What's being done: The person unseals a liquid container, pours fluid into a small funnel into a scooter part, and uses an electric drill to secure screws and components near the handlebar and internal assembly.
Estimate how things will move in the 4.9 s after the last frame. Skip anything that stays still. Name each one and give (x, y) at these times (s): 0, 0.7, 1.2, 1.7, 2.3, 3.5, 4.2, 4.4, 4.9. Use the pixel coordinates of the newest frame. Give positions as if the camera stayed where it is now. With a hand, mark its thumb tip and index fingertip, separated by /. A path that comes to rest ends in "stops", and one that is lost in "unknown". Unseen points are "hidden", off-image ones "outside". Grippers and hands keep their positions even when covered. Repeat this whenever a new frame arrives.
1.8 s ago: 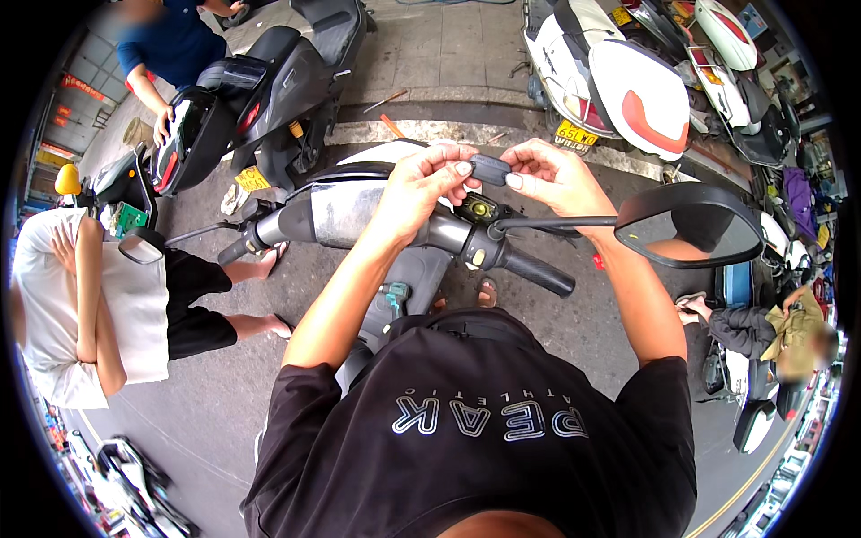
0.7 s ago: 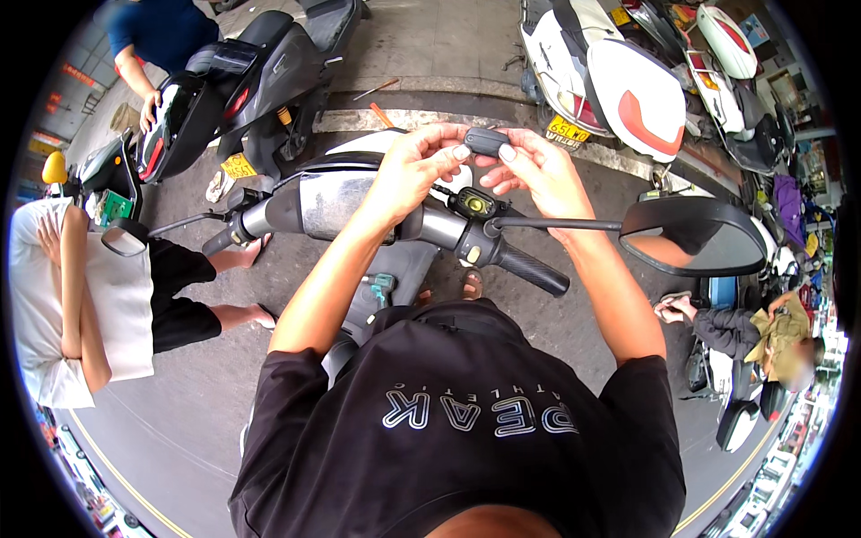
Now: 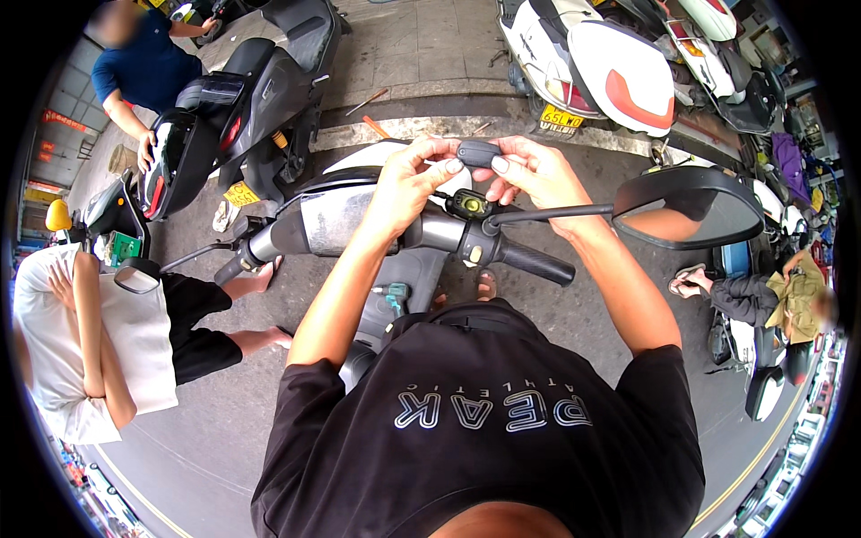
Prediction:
small black brake reservoir cap: (478, 152) (481, 181) (477, 184) (480, 185) (479, 188) (487, 199) (477, 200) stops
left hand: (458, 167)/(459, 149) (464, 184)/(465, 176) (460, 188)/(462, 179) (466, 190)/(469, 180) (464, 189)/(467, 181) (485, 193)/(480, 181) (379, 296)/(380, 299) (422, 319)/(410, 323) (418, 306)/(405, 310)
right hand: (497, 160)/(485, 150) (495, 186)/(494, 186) (492, 189)/(492, 189) (497, 190)/(497, 190) (498, 192)/(498, 189) (504, 208)/(498, 184) (629, 217)/(627, 223) (617, 325)/(615, 329) (593, 318)/(593, 316)

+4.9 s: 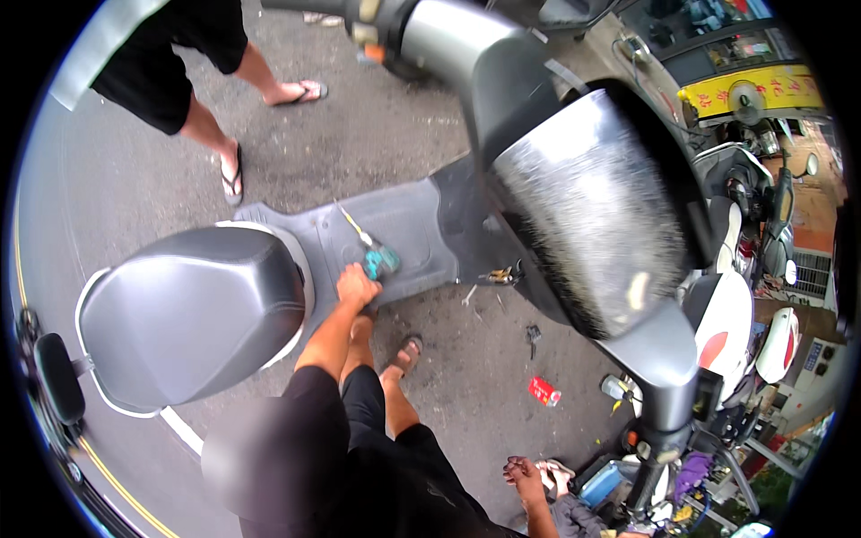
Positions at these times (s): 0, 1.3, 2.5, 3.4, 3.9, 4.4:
teal cordless drill: (378, 261) outside hidden hidden hidden (796, 421)
left hand: (378, 287)/(361, 274) (544, 524)/(620, 514) outside (689, 352)/(689, 326) (689, 363)/(690, 367) (687, 368)/(688, 377)
right hand: (509, 464)/(508, 460) (560, 535)/(579, 509) outside unknown

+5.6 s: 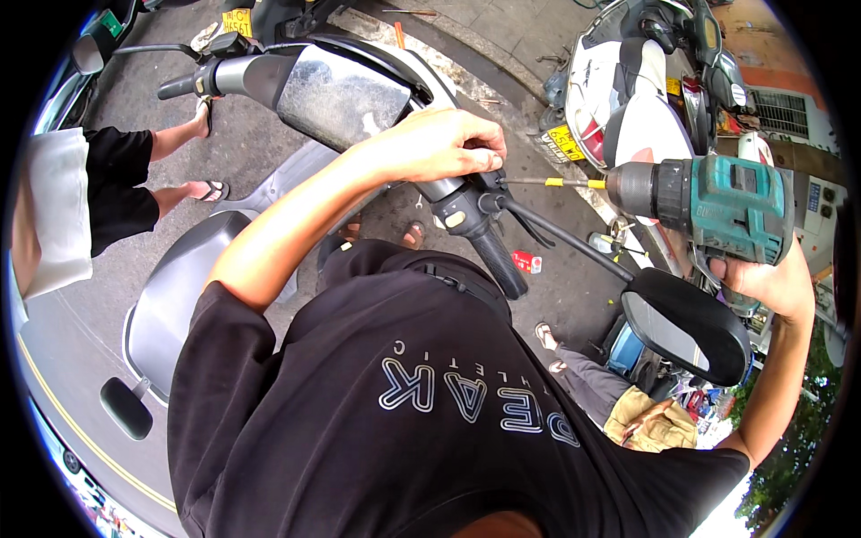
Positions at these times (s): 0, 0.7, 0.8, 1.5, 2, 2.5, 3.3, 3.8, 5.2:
teal cordless drill: (727, 206) (728, 211) (728, 211) (732, 213) (735, 211) (732, 214) (742, 188) (728, 179) (728, 167)
left hand: (491, 163)/(490, 156) (494, 164)/(494, 154) (494, 163)/(494, 154) (492, 164)/(489, 156) (494, 166)/(494, 155) (494, 166)/(494, 156) (491, 180)/(500, 151) (489, 181)/(496, 155) (484, 188)/(495, 154)
right hand: (719, 270)/(716, 203) (733, 287)/(741, 162) (733, 288)/(742, 162) (733, 289)/(747, 175) (733, 302)/(742, 163) (733, 295)/(743, 161) (738, 254)/(745, 188) (727, 245)/(729, 184) (737, 244)/(737, 149)

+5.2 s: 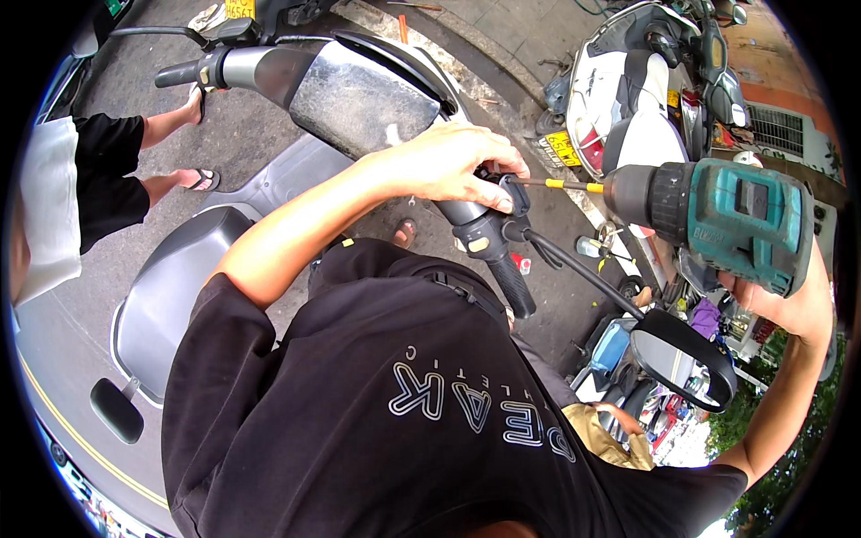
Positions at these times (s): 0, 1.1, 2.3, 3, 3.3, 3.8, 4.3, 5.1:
teal cordless drill: (737, 221) (732, 196) (728, 220) (718, 260) (711, 285) (721, 258) (704, 265) (546, 318)
left hand: (507, 212)/(518, 177) (506, 211)/(517, 175) (502, 205)/(527, 195) (507, 214)/(523, 184) (515, 230)/(535, 201) (495, 212)/(510, 177) (469, 130)/(470, 109) (417, 251)/(403, 261)
right hand: (735, 291)/(748, 204) (734, 270)/(747, 165) (733, 292)/(741, 211) (723, 311)/(745, 215) (714, 332)/(718, 268) (720, 305)/(718, 249) (678, 295)/(690, 256) (507, 315)/(518, 295)

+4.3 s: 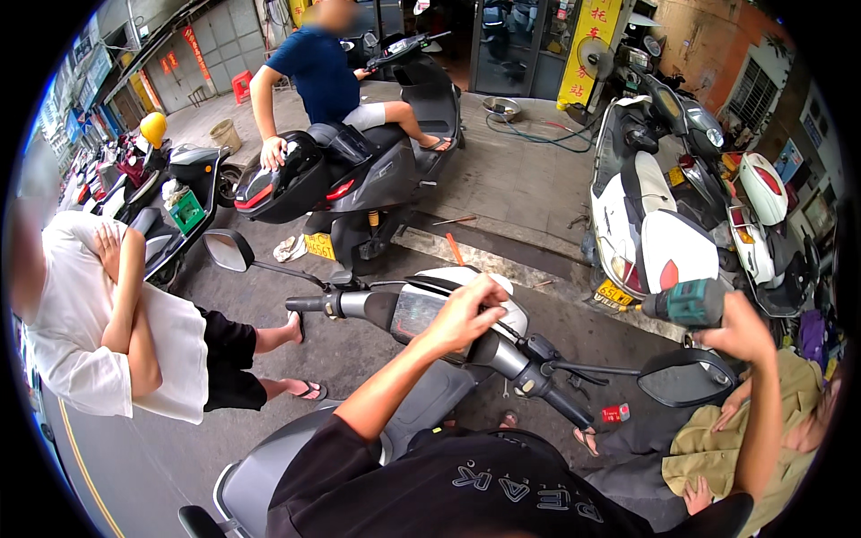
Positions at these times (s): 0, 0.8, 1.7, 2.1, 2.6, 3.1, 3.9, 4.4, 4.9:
teal cordless drill: (690, 304) (623, 436) (615, 394) (592, 404) (582, 412) (581, 421) stops
thin brown metal hand tool: hidden hidden (531, 397) (531, 397) (531, 397) (531, 397) (530, 394) (585, 381) (581, 382)
left hand: (505, 315)/(502, 302) (508, 417)/(500, 430) (531, 409)/(517, 407) (542, 465)/(530, 465) (533, 490)/(523, 492) (522, 487)/(516, 489) (554, 431)/(550, 430) (550, 375)/(548, 372) (556, 390)/(553, 388)
right hand: (699, 341)/(692, 306) (607, 452)/(614, 432) (603, 399)/(597, 401) (586, 406)/(578, 408) (584, 415)/(577, 417) (584, 433)/(589, 437) (532, 405)/(533, 400) (581, 388)/(583, 385) (571, 395)/(575, 393)

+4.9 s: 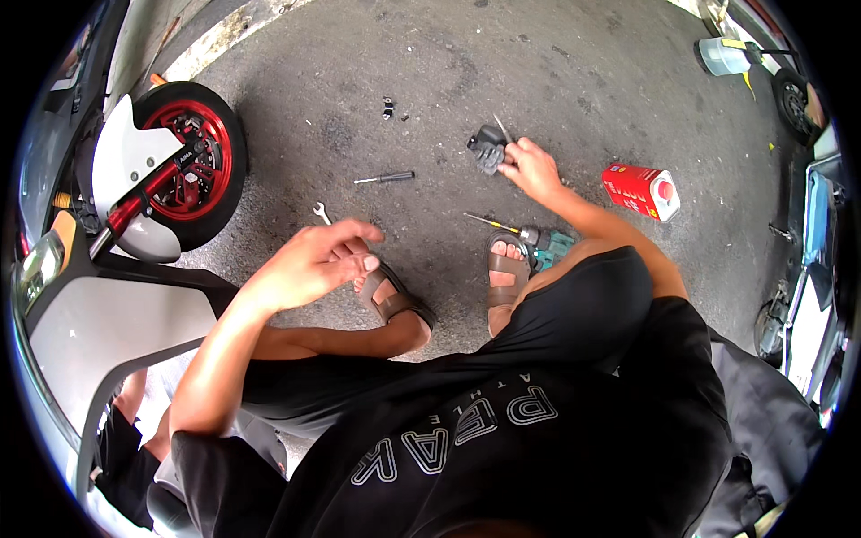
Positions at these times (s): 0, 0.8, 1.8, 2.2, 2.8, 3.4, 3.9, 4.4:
black brake lever and master cylinder assembly: (488, 148) (475, 165) stops
thin brown metal hand tool: (507, 134) (520, 179) (519, 177) (516, 177) (491, 159) (513, 172) (520, 173) (510, 179)
left hand: (371, 261)/(375, 239) (484, 183)/(461, 143) (486, 182)/(467, 151) stops
right hand: (503, 169)/(511, 160) (502, 175)/(506, 169) (495, 175)/(497, 173) (493, 176)/(497, 172) (486, 167)/(489, 160) (492, 167)/(490, 165) (498, 168)/(496, 169) (495, 179)/(498, 172)

